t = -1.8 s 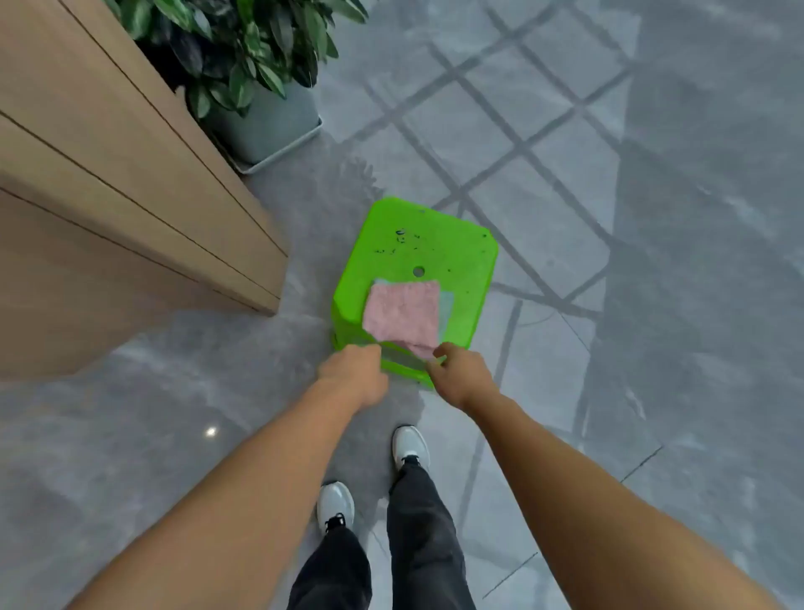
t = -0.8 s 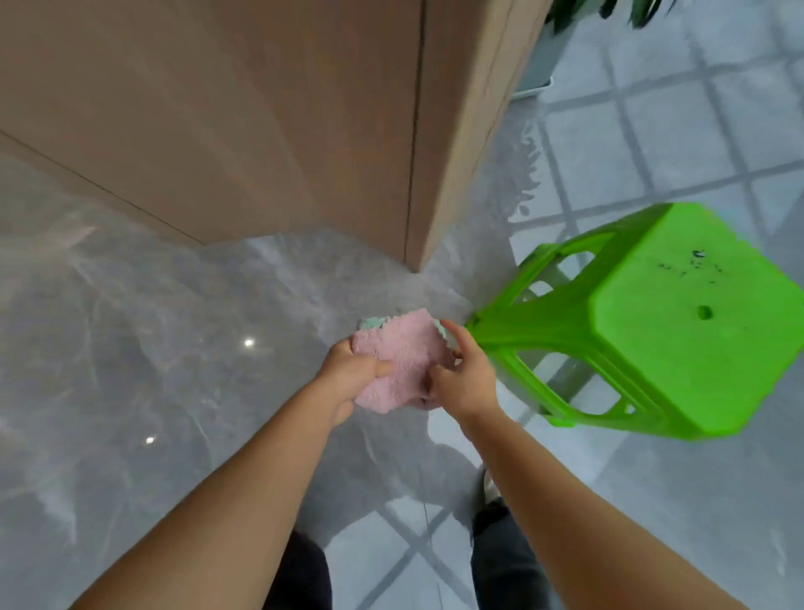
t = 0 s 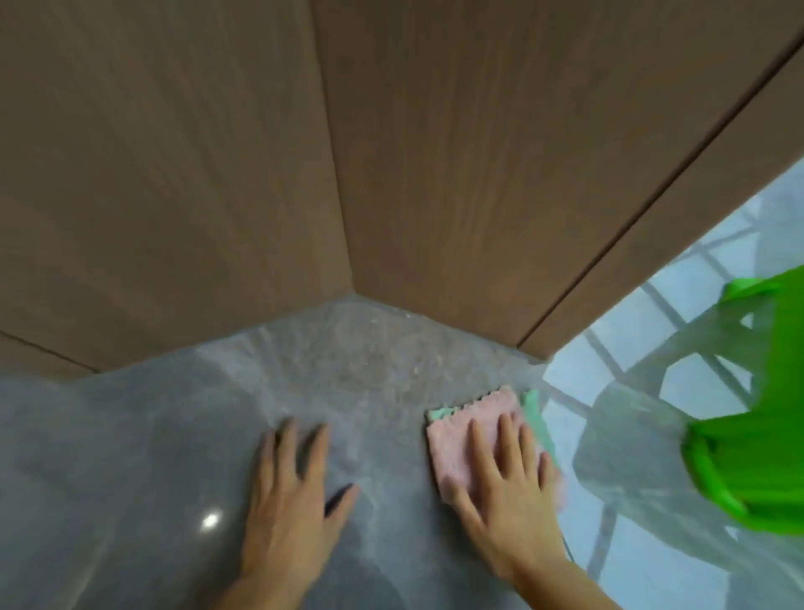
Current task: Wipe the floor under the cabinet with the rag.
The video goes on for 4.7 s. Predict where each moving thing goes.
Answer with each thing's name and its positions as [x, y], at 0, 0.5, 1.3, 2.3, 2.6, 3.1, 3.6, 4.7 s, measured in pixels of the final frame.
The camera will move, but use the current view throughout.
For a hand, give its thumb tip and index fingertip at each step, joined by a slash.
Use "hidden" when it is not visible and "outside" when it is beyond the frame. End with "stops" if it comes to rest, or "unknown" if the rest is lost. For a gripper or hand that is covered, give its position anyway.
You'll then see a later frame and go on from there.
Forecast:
pink and green rag: [487, 445] [220, 408] [249, 442] [170, 419] [117, 397] [344, 322] [360, 331] [325, 383]
left hand: [364, 481]/[328, 441] [287, 517]/[267, 516] [293, 542]/[254, 508] [303, 556]/[256, 510] [308, 557]/[255, 511] [305, 542]/[247, 501] [304, 543]/[241, 501] [292, 554]/[241, 504]
right hand: [455, 473]/[476, 425] [206, 471]/[187, 437] [218, 487]/[222, 445] [154, 476]/[143, 431] [108, 449]/[92, 411] [325, 341]/[337, 307] [340, 367]/[339, 325] [289, 422]/[294, 378]

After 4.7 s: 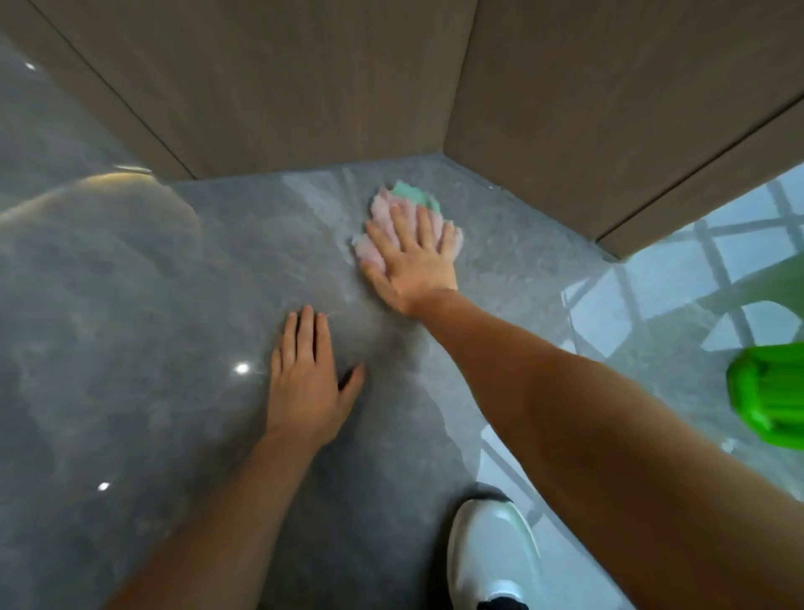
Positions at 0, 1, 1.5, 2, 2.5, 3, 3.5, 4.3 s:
pink and green rag: [408, 230] [164, 230] [107, 177] [88, 103] [96, 92] [142, 226] [369, 203] [548, 270]
left hand: [358, 365]/[316, 320] [81, 293]/[21, 299] [93, 295]/[29, 300] [95, 297]/[28, 300] [100, 298]/[32, 301] [78, 292]/[21, 295] [101, 295]/[48, 299] [451, 330]/[414, 284]
right hand: [367, 260]/[373, 225] [155, 260]/[132, 215] [56, 188]/[91, 154] [53, 110]/[100, 78] [59, 100]/[113, 69] [141, 264]/[123, 216] [355, 224]/[353, 178] [532, 281]/[556, 233]

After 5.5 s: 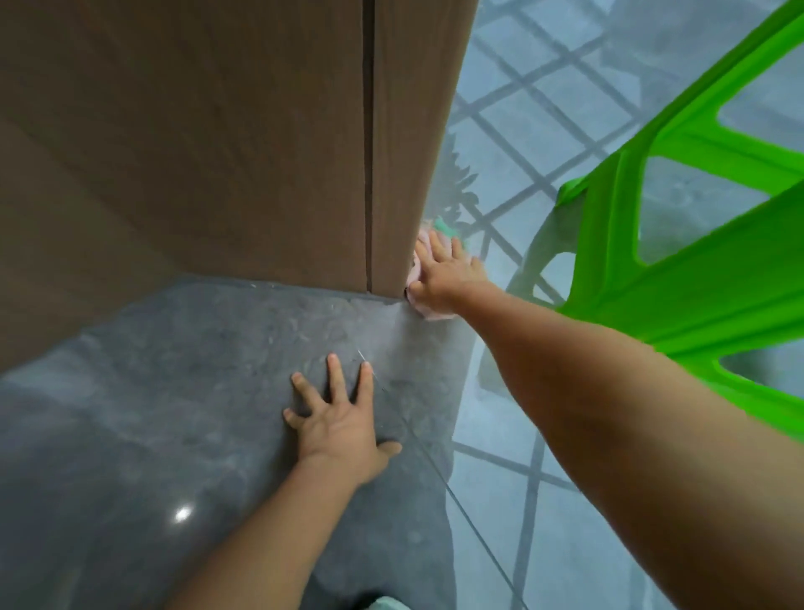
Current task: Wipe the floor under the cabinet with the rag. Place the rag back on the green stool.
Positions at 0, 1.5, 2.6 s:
pink and green rag: [433, 264] hidden outside

